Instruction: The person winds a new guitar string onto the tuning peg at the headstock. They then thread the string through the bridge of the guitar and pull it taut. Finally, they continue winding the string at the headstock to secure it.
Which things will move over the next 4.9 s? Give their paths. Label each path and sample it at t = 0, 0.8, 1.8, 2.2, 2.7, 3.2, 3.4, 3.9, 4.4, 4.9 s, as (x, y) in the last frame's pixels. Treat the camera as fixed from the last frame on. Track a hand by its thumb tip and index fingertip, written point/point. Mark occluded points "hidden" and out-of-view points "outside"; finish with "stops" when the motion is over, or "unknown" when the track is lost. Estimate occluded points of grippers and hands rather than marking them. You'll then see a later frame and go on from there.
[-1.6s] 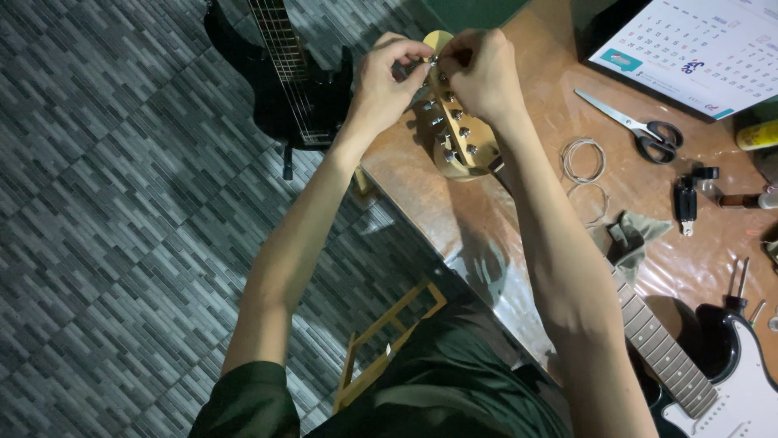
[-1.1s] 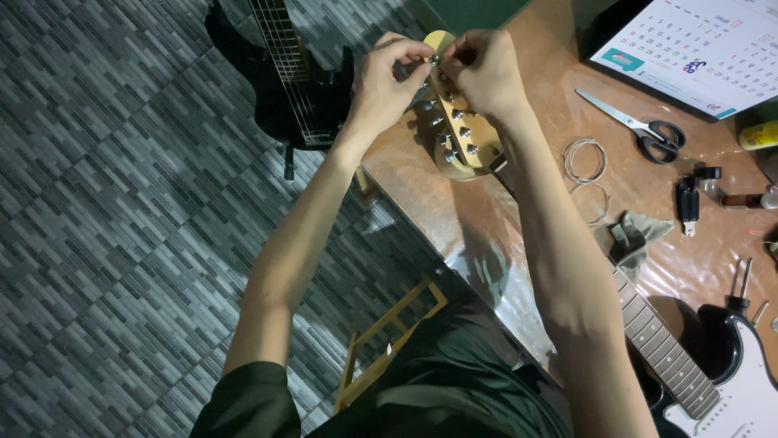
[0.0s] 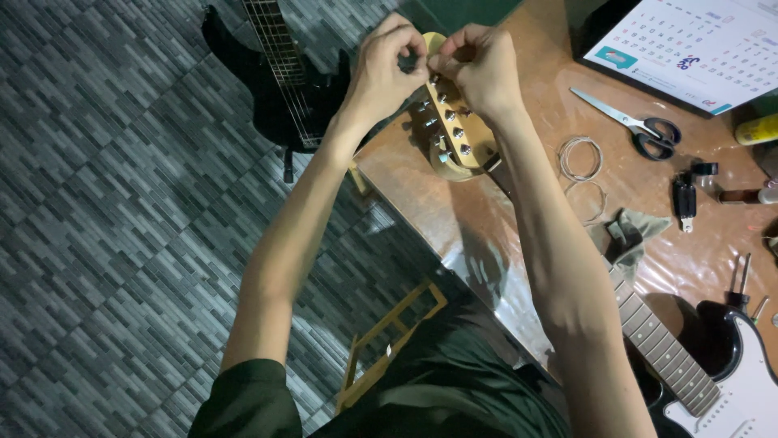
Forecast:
long uncoiled guitar string: (429, 61) (459, 96) (482, 115) (478, 108) (441, 75) (438, 73) stops
left hand: (423, 59)/(420, 59) (421, 63)/(420, 62) (425, 64)/(423, 61) (423, 62)/(424, 60) (420, 60)/(420, 59) (420, 61)/(417, 59) (421, 59)/(418, 59) (422, 58)/(420, 57) (427, 64)/(434, 39) (426, 63)/(420, 62)
right hand: (427, 55)/(440, 60) (498, 125)/(480, 120) (538, 173)/(527, 159) (523, 140)/(519, 132) (461, 85)/(463, 90) (463, 81)/(449, 81) (463, 84)/(448, 80) (459, 77)/(445, 75) (462, 83)/(448, 83) (462, 81)/(445, 78)

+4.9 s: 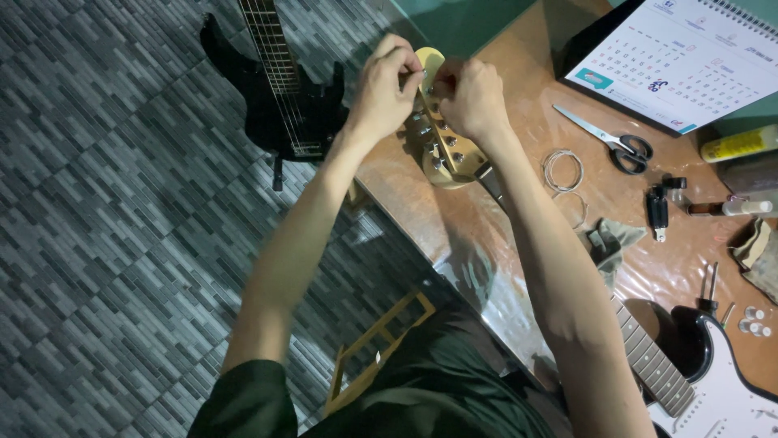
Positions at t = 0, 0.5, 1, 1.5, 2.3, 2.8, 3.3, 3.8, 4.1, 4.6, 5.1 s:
left hand: (421, 77)/(416, 75) (425, 82)/(427, 78) (423, 73)/(427, 66) (426, 76)/(411, 72) (428, 67)/(410, 71) (426, 68)/(419, 68) (420, 68)/(426, 68) (426, 66)/(414, 70) (418, 63)/(412, 72) (418, 65)/(410, 75) (424, 68)/(447, 49)

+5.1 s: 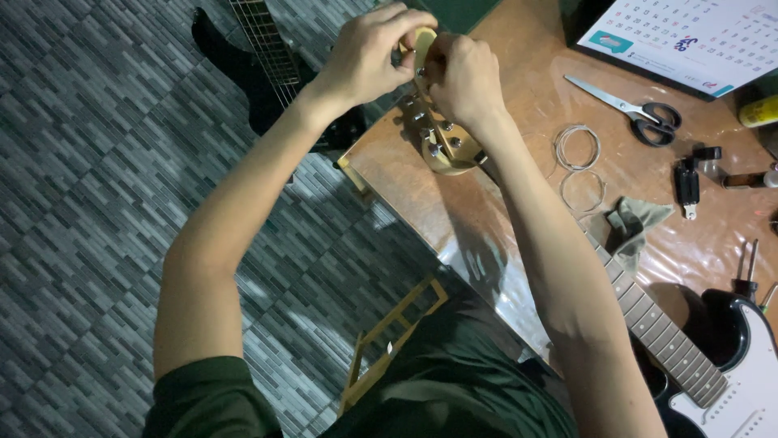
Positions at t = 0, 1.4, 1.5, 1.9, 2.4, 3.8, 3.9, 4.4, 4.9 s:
long uncoiled guitar string: (427, 61) (423, 58) (423, 59) (426, 65) (425, 65) (430, 66) (434, 68) (455, 95) (453, 98)
left hand: (412, 48)/(433, 25) (410, 40)/(406, 48) (412, 38)/(415, 39) (385, 68)/(397, 62) (395, 74)/(388, 61) (389, 65)/(393, 59) (387, 64)/(391, 77) (392, 67)/(390, 65) (391, 67)/(396, 50)
right hand: (440, 67)/(438, 70) (447, 72)/(433, 74) (449, 75)/(431, 71) (444, 74)/(438, 74) (448, 76)/(437, 75) (459, 76)/(436, 75) (461, 79)/(437, 75) (477, 130)/(455, 94) (473, 140)/(450, 92)

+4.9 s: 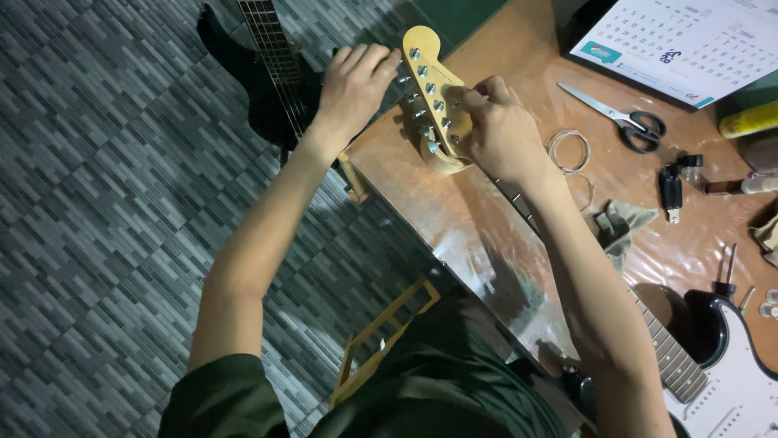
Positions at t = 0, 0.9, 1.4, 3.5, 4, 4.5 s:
long uncoiled guitar string: (452, 97) (468, 114) (502, 139) hidden hidden hidden
left hand: (394, 67)/(398, 51) (394, 60)/(395, 74) (397, 70)/(397, 54) unknown
right hand: (470, 138)/(450, 92) (478, 137)/(472, 115) (525, 150)/(504, 127) (691, 395)/(753, 400) (679, 388)/(735, 386) (669, 380)/(721, 374)

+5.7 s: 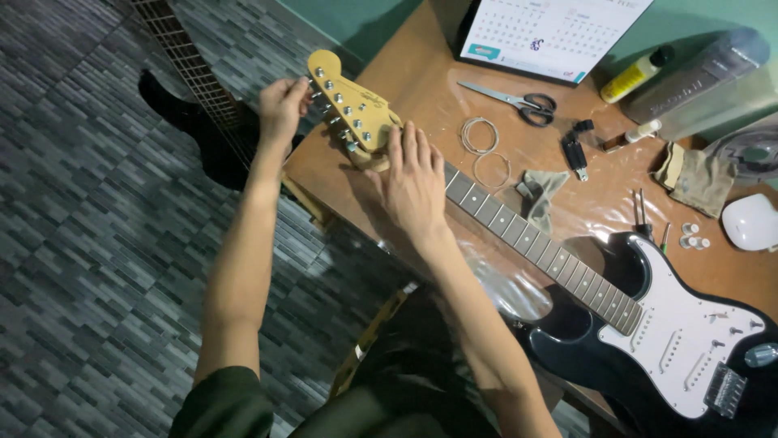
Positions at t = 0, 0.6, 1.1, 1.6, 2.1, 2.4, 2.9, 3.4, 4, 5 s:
grey cleaning cloth: (540, 196) (540, 196) (540, 196) (540, 196) (546, 179) (564, 165) stops
thin coiled guitar string: (518, 204) (518, 204) (518, 204) (518, 204) (518, 204) (518, 204) (497, 242) (465, 298) (463, 318) (542, 392)
left hand: (303, 82)/(310, 94) (307, 91)/(308, 80) (306, 100)/(305, 80) (447, 234)/(438, 227) (453, 231)/(449, 224) (450, 207)/(450, 174) (443, 231)/(439, 230) (432, 293)/(434, 290) (435, 317)/(437, 313) (516, 396)/(520, 390)
right hand: (365, 170)/(399, 128) (533, 280)/(577, 262) (622, 338)/(660, 329) (639, 321)/(659, 310) (566, 192)/(565, 185) (541, 206)/(553, 195) (538, 217)/(547, 211) (527, 215)/(551, 215) (531, 216)/(558, 210) (609, 400)/(618, 385)

